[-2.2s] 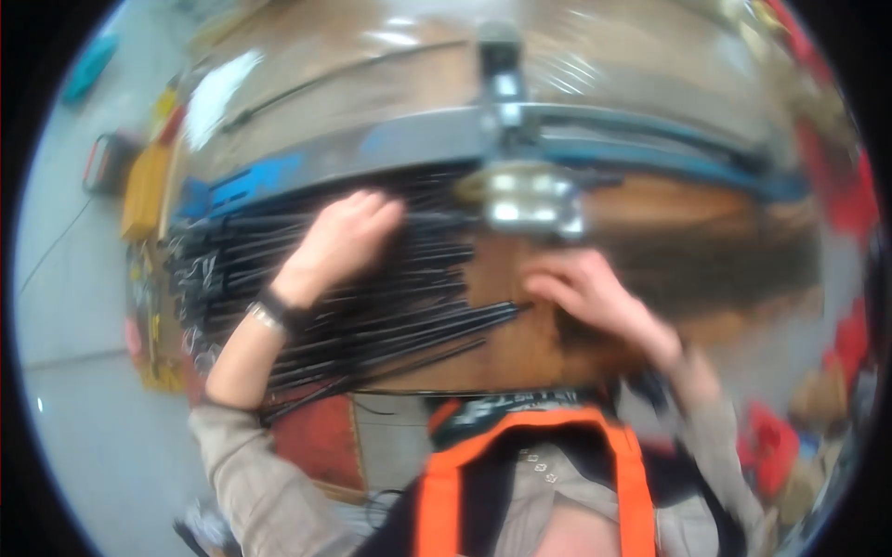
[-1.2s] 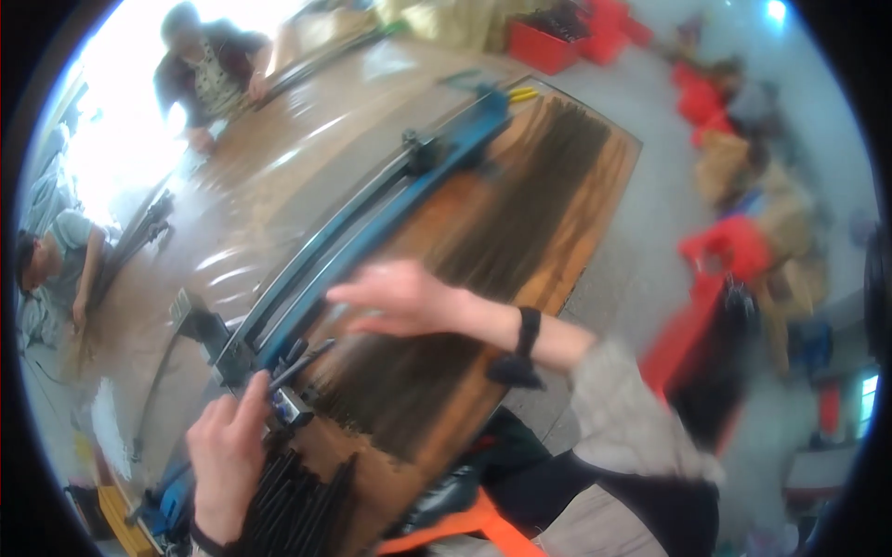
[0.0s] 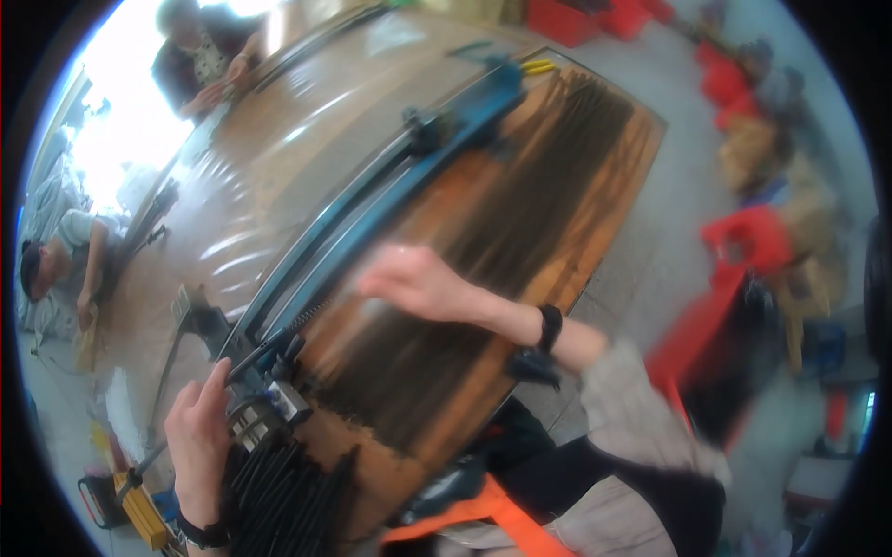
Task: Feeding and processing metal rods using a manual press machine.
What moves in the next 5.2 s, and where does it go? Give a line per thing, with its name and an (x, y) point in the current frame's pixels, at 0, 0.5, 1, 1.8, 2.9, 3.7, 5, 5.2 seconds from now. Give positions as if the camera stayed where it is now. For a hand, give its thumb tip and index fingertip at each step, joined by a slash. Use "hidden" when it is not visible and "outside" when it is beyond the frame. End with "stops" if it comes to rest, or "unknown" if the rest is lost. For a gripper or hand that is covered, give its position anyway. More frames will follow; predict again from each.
black metal rod with end fitting: (209, 401) (229, 439) (237, 439) (174, 505) (219, 405) (222, 415) (156, 348) (156, 348)
black metal rod with end fitting: hidden hidden hidden hidden hidden hidden (341, 535) outside
long thin coil spring: (341, 290) (301, 341) (299, 357) (178, 345) (369, 215) hidden hidden hidden
left hand: (216, 399)/(219, 362) (225, 448)/(222, 413) (229, 446)/(226, 415) (158, 524)/(146, 510) (237, 374)/(233, 384) (225, 383)/(227, 392) (364, 501)/(355, 510) (372, 509)/(366, 512)
right hand: (365, 301)/(350, 281) (299, 365)/(297, 351) (306, 364)/(287, 344) (206, 365)/(200, 356) (435, 147)/(438, 146) (389, 335)/(364, 320) (401, 456)/(398, 444) (414, 449)/(397, 443)

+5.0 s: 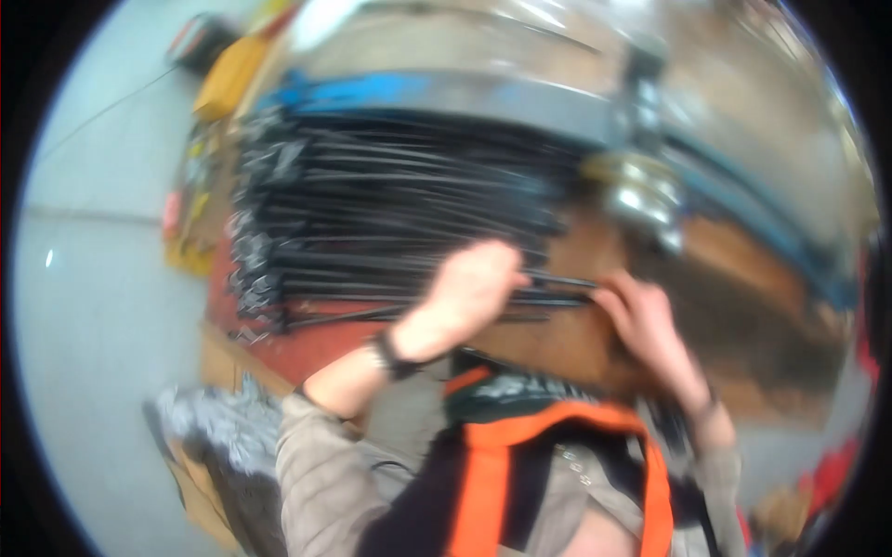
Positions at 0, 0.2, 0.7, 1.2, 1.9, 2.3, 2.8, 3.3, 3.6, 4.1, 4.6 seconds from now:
black metal rod with end fitting: (453, 274) (423, 304) (537, 252) (690, 161) (730, 195) (706, 206) (708, 244) (709, 236) (722, 176) (586, 119) (596, 154)
long thin coil spring: hidden hidden hidden (754, 259) (781, 317) (721, 357) (696, 369) (715, 377) (779, 281) (742, 232) (725, 227)
left hand: (518, 281)/(505, 276) (533, 295)/(525, 290) (548, 262)/(553, 259) (699, 196)/(724, 196) (734, 237)/(749, 243) (704, 267)/(714, 277) (700, 299)/(725, 310) (700, 286)/(732, 299) (727, 208)/(763, 209) (572, 126)/(636, 116) (562, 150)/(630, 140)
right hand: (598, 296)/(601, 286) (611, 305)/(607, 286) (627, 296)/(645, 255) (781, 280)/(785, 274) (810, 314)/(804, 325) (742, 332)/(760, 302) (824, 320)/(824, 313) (835, 324)/(835, 317) (807, 325)/(797, 320) (743, 248)/(743, 245) (726, 246)/(742, 226)

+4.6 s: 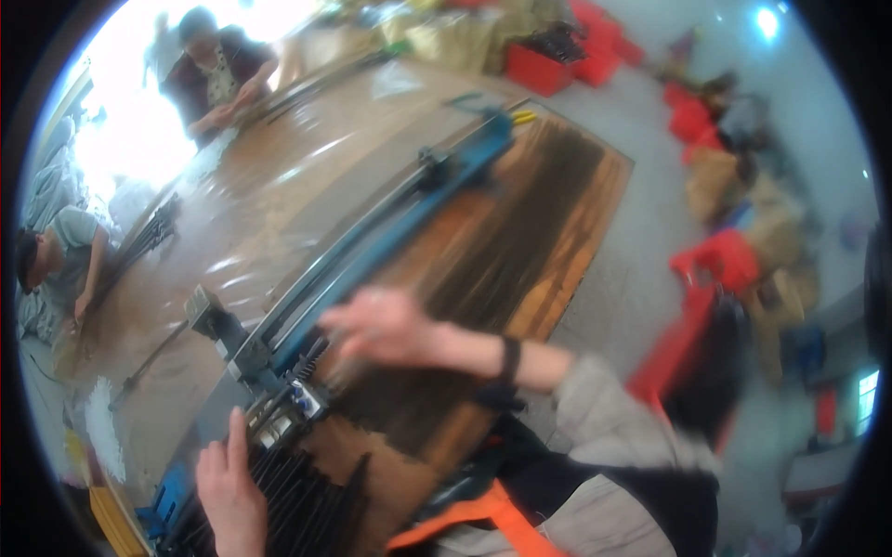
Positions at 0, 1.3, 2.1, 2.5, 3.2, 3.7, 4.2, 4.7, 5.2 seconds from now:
black metal rod with end fitting: (237, 439) outside (190, 473) (198, 465) (207, 457) (218, 428) (199, 403) (183, 377) (183, 377)
long thin coil spring: (318, 348) (189, 307) (404, 213) (404, 214) hidden hidden hidden hidden hidden
left hand: (230, 458)/(234, 410) (194, 544)/(175, 521) (247, 395)/(241, 403) (266, 384)/(258, 393) (254, 390)/(250, 401) (243, 392)/(242, 400) (210, 412)/(200, 402) (320, 490)/(308, 489) (357, 524)/(352, 493)
right hand: (335, 351)/(323, 327) (344, 264)/(343, 272) (480, 164)/(480, 161) (485, 160)/(484, 158) (449, 330)/(432, 318) (405, 357)/(392, 342) (465, 385)/(454, 358) (455, 406)/(439, 397) (442, 423)/(423, 410)

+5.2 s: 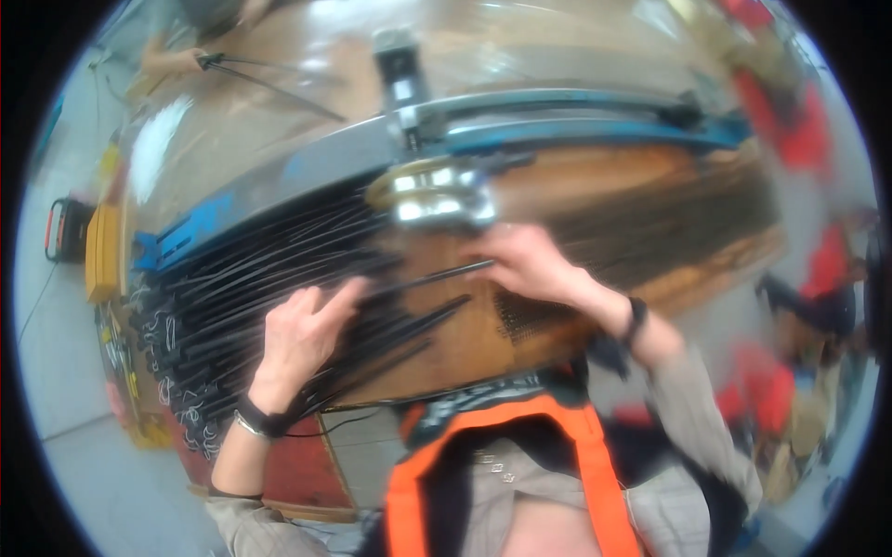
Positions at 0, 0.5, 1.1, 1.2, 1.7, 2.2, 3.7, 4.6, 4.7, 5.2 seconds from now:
black metal rod with end fitting: (341, 306) (371, 310) (472, 181) (475, 151) (521, 139) (408, 156) (347, 239) (332, 249) (373, 233) (169, 214)
long thin coil spring: hidden hidden (614, 199) (629, 177) (640, 176) (604, 173) (579, 182) (565, 190) (539, 202) (434, 56)
left hand: (339, 310)/(358, 276) (366, 317)/(383, 290) (434, 195)/(463, 172) (472, 171)/(500, 156) (511, 162)/(538, 150) (390, 165)/(426, 137) (331, 246)/(344, 230) (337, 255)/(364, 216) (339, 250)/(364, 208) (175, 211)/(169, 188)
right hand: (476, 268)/(469, 247) (512, 277)/(496, 246) (601, 185)/(605, 156) (629, 171)/(638, 146) (637, 168)/(648, 147) (599, 190)/(591, 170) (540, 194)/(550, 181) (537, 214)/(544, 193) (538, 215)/(545, 191) (466, 112)/(464, 109)

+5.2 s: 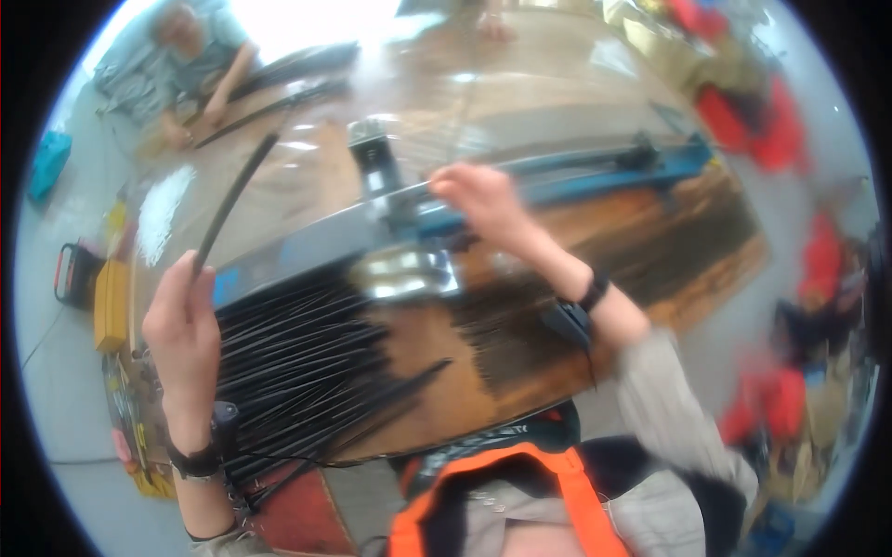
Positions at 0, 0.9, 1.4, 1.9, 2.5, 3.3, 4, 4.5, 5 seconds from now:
black metal rod with end fitting: (192, 278) (239, 292) (289, 237) (277, 249) (288, 251) (263, 133) stops
black metal rod with end fitting: hidden hidden hidden hidden hidden (356, 412) (356, 427) (382, 379) (424, 243)
long thin coil spring: (411, 139) (433, 175) (526, 163) hidden hidden hidden hidden hidden hidden
left hand: (198, 276)/(191, 256) (246, 287)/(245, 273) (357, 208)/(348, 215) (349, 214)/(342, 220) (341, 216)/(336, 221) (383, 365)/(378, 359) (438, 366)/(439, 354) (446, 357)/(453, 339) (446, 258)/(480, 228)
right hand: (441, 189)/(441, 186) (563, 155)/(559, 155) (600, 153)/(603, 153) (566, 197)/(557, 179) (489, 249)/(482, 232) (527, 356)/(517, 349) (491, 332)/(487, 329) (491, 337)/(481, 315) (561, 278)/(570, 234)

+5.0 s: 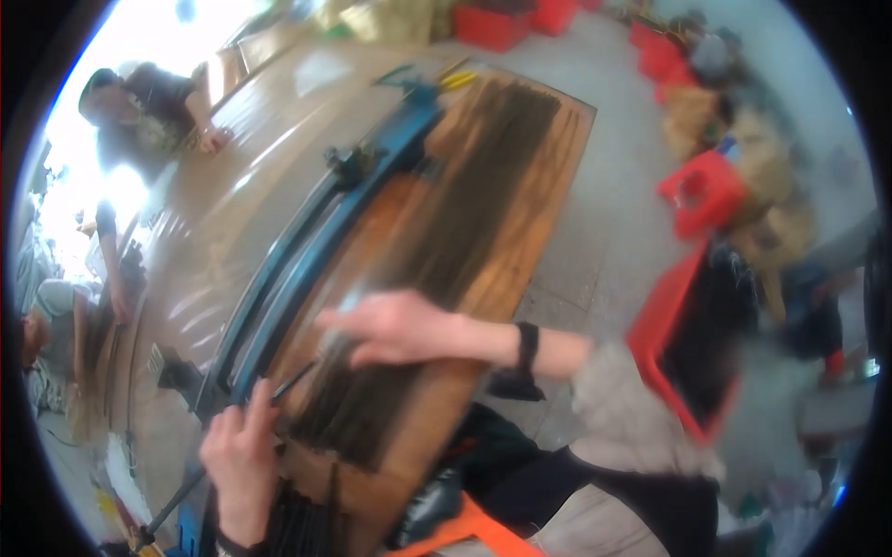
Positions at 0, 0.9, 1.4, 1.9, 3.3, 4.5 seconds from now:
black metal rod with end fitting: (230, 439) (207, 411) (196, 470) (166, 545) (187, 542) (187, 473)
long thin coil spring: (355, 334) (351, 294) (282, 328) (167, 389) (168, 390) hidden
left hand: (255, 430)/(253, 393) (245, 393)/(249, 361) (201, 455)/(195, 429) (166, 539)/(148, 523) (187, 531)/(175, 522) (198, 424)/(200, 432)
right hand: (351, 362)/(319, 329) (344, 325)/(328, 296) (293, 337)/(282, 321) (189, 413)/(186, 409) (201, 402)/(203, 399) (308, 335)/(293, 330)

